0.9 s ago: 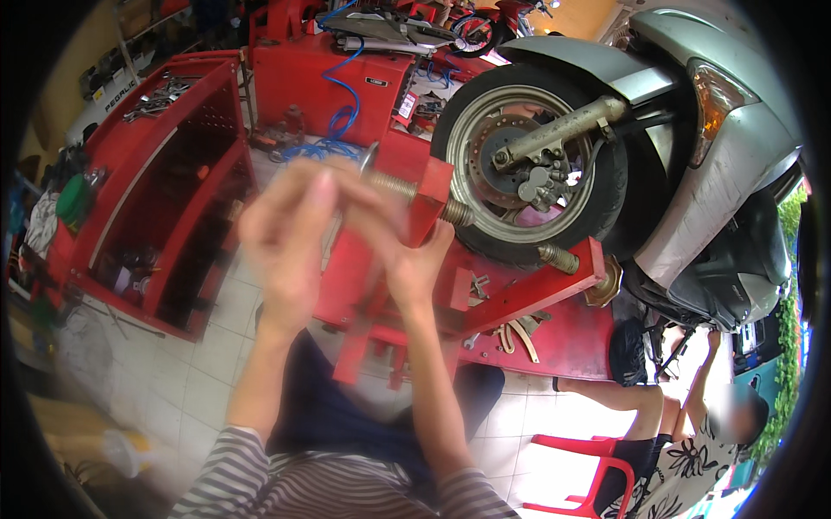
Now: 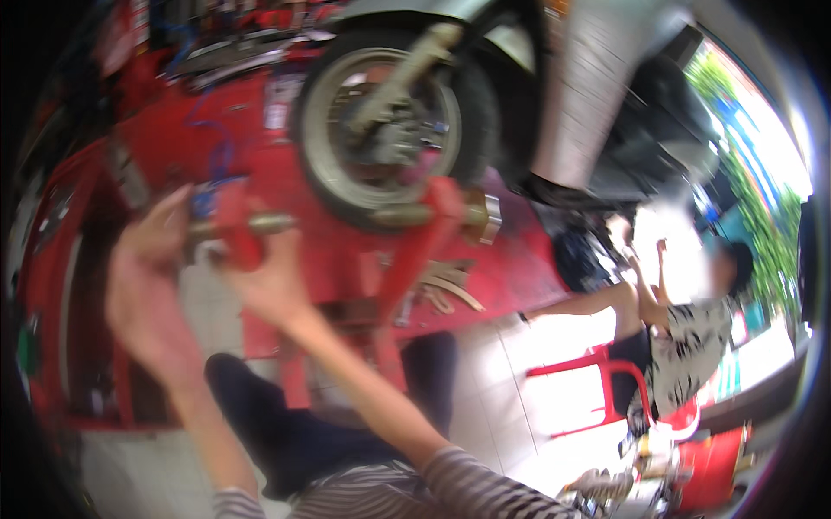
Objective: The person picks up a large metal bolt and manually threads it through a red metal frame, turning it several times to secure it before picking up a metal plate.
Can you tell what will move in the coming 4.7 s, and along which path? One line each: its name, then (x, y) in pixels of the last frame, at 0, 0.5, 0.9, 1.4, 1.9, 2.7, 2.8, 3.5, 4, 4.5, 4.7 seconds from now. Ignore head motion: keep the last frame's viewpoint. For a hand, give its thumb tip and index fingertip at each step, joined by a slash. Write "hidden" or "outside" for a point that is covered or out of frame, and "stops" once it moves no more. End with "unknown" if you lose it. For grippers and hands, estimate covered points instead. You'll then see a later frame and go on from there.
large threaded metal bolt with handwheel: (236, 227) (219, 234) (239, 224) (248, 220) (241, 224) (244, 222) (245, 223) (251, 219) (247, 218) stops
left hand: (130, 252)/(165, 209) (139, 266)/(131, 215) (138, 236)/(146, 214) (156, 234)/(198, 225) (141, 260)/(167, 241) (140, 265)/(153, 235) (142, 258)/(156, 229) (178, 256)/(173, 233) (157, 210)/(188, 185) (221, 382)/(237, 372) (359, 397)/(357, 392)
right hand: (219, 248)/(227, 210) (214, 259)/(223, 216) (222, 252)/(234, 220) (226, 253)/(233, 225) (221, 246)/(230, 214) (222, 246)/(230, 217) (222, 246)/(229, 216) (222, 249)/(229, 219) (231, 246)/(233, 215) (294, 347)/(306, 294) (381, 373)/(391, 351)

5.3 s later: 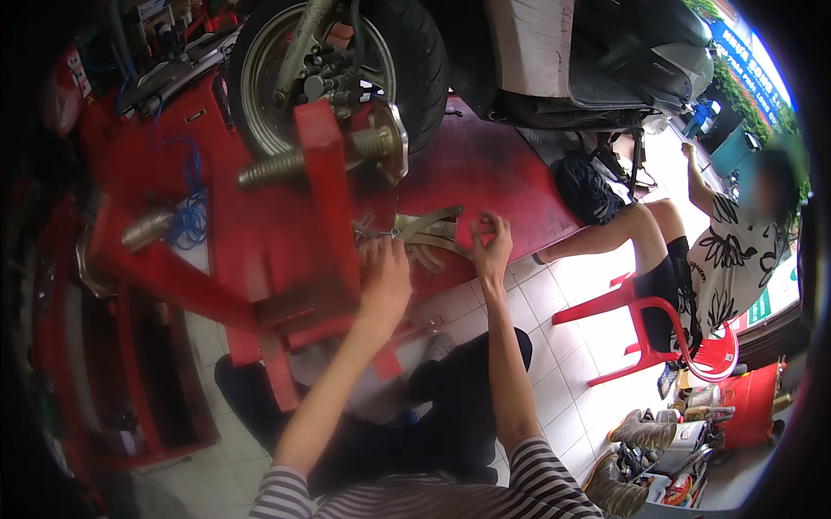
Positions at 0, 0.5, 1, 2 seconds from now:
long curved metal plate: (426, 221) (421, 218) (442, 203) (387, 370)
left hand: (406, 257)/(397, 239) (387, 258)/(376, 245) (396, 244)/(385, 238) (371, 378)/(374, 373)
right hand: (472, 215)/(482, 205) (455, 212)/(459, 199) (482, 195)/(481, 185) (489, 243)/(460, 186)

